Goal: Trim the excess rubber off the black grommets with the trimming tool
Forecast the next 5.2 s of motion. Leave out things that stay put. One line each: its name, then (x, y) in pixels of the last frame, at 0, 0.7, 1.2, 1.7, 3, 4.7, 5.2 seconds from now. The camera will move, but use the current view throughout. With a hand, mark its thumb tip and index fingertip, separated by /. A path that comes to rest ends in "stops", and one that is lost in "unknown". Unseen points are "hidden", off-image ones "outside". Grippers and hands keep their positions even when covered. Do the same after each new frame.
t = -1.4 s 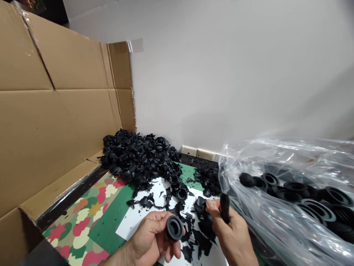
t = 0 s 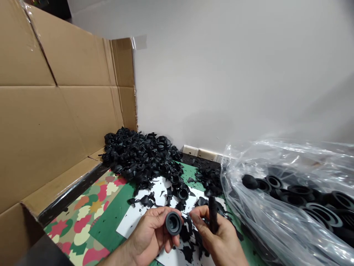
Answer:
black-handled trimming tool: (213, 215) (210, 216) (208, 217) (206, 217) (195, 221) hidden hidden
black ribbed rubber grommet: (173, 223) (174, 223) (172, 223) (174, 222) (173, 222) (166, 222) (166, 224)
left hand: (174, 210)/(181, 218) (174, 209)/(179, 216) (173, 210)/(179, 215) (173, 205)/(178, 214) (181, 237)/(179, 213) (174, 223)/(171, 221) (177, 226)/(172, 224)
right hand: (191, 211)/(192, 221) (189, 212)/(190, 224) (187, 212)/(188, 223) (185, 213)/(187, 226) (175, 223)/(178, 232) unknown

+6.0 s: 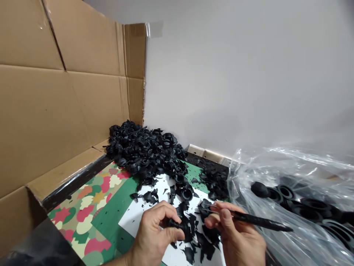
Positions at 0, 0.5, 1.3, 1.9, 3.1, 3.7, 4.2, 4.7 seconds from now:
black-handled trimming tool: (248, 219) (234, 222) (217, 225) (245, 216) (207, 212) (206, 212) (203, 214) (207, 211)
black ribbed rubber grommet: (174, 225) (173, 222) (171, 223) (179, 233) (177, 225) (180, 219) (179, 220) (179, 215)
left hand: (188, 232)/(182, 226) (184, 227)/(181, 219) (182, 230)/(181, 223) (188, 240)/(186, 234) (183, 235)/(183, 223) (188, 226)/(181, 213) (184, 203)/(178, 217) (184, 230)/(191, 209)
right hand: (221, 207)/(220, 207) (219, 216)/(209, 214) (197, 221)/(193, 219) (221, 204)/(216, 205) (191, 217)/(188, 225) (190, 218)/(193, 230) (183, 221)/(180, 221) (188, 215)/(187, 225)

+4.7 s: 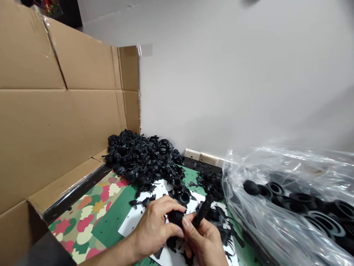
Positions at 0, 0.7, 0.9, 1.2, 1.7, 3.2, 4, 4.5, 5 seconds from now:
black-handled trimming tool: (201, 213) (203, 207) (202, 207) (217, 220) (212, 219) (201, 204) (306, 219) (227, 205) (229, 207)
black ribbed rubber grommet: (176, 219) (179, 211) (176, 212) (175, 216) (175, 217) (177, 218) hidden hidden hidden
black ribbed rubber grommet: hidden hidden hidden hidden hidden hidden (214, 210) (191, 199) (179, 203)
left hand: (181, 234)/(187, 212) (183, 221)/(182, 206) (181, 220)/(181, 207) (182, 225)/(180, 213) (183, 229)/(182, 215) (184, 231)/(182, 215) (210, 212)/(217, 211) (192, 194)/(188, 199) (180, 196)/(174, 195)
right hand: (184, 217)/(185, 228) (187, 208)/(188, 222) (188, 208)/(186, 216) (198, 213)/(195, 208) (193, 212)/(193, 211) (190, 208)/(189, 217) (280, 199)/(265, 202) (214, 204)/(212, 210) unknown

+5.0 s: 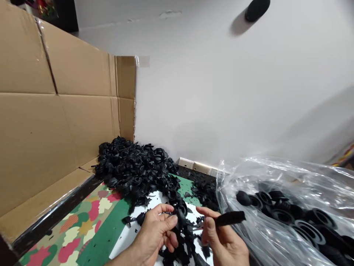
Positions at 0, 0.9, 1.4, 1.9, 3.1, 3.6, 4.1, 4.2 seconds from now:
black-handled trimming tool: (229, 222) (233, 224) (217, 232) (211, 226) (234, 219) (215, 218) (200, 223) (201, 222)
black ribbed rubber grommet: (179, 219) (176, 221) (176, 216) (169, 208) (188, 244) (179, 222) (180, 218) (181, 218)
left hand: (180, 212)/(172, 210) (177, 213)/(171, 212) (178, 211)/(169, 211) (170, 201)/(163, 202) (191, 243)/(178, 225) (179, 216)/(172, 218) (179, 216)/(170, 216) (178, 217)/(169, 215)

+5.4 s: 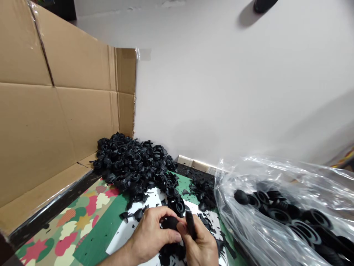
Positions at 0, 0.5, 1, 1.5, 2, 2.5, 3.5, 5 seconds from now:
black-handled trimming tool: (191, 225) (223, 207) (211, 216) (192, 223) (195, 222) (205, 217) hidden (194, 211)
black ribbed rubber grommet: (171, 223) (178, 258) (174, 212) (173, 212) (174, 218) (174, 220) hidden hidden
left hand: (177, 236)/(181, 224) (191, 252)/(189, 251) (176, 208)/(170, 208) (176, 209)/(167, 212) (177, 227)/(173, 215) (180, 224)/(168, 215) (159, 191)/(158, 204) (175, 217)/(172, 214)
right hand: (182, 221)/(181, 231) (203, 200)/(201, 208) (196, 206)/(193, 201) (179, 217)/(177, 208) (182, 213)/(179, 222) (189, 209)/(188, 221) unknown

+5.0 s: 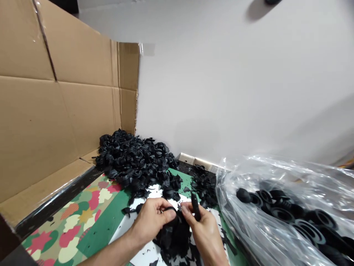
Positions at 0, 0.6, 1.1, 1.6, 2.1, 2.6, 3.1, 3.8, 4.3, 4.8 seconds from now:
black-handled trimming tool: (196, 208) (210, 213) (187, 218) (207, 212) (193, 223) (216, 212) (184, 225) (207, 218) (195, 222) (212, 210)
black ribbed rubber grommet: (173, 215) (172, 212) (172, 216) (173, 216) (173, 215) (176, 220) (167, 207) (171, 212) (173, 213) (178, 225)
left hand: (177, 212)/(174, 209) (177, 205)/(168, 208) (176, 202)/(173, 208) (174, 201)/(174, 207) (181, 219)/(177, 210) (183, 225)/(175, 213) (168, 193)/(167, 207) (180, 222)/(179, 205) (177, 205)/(173, 209) (185, 226)/(182, 224)
right hand: (182, 204)/(181, 206) (196, 204)/(190, 203) (179, 210)/(180, 221) (200, 202)/(198, 212) (182, 213)/(179, 215) (208, 200)/(203, 209) (177, 219)/(174, 208) (188, 209)/(185, 204) (180, 212)/(177, 216) (204, 200)/(201, 206)

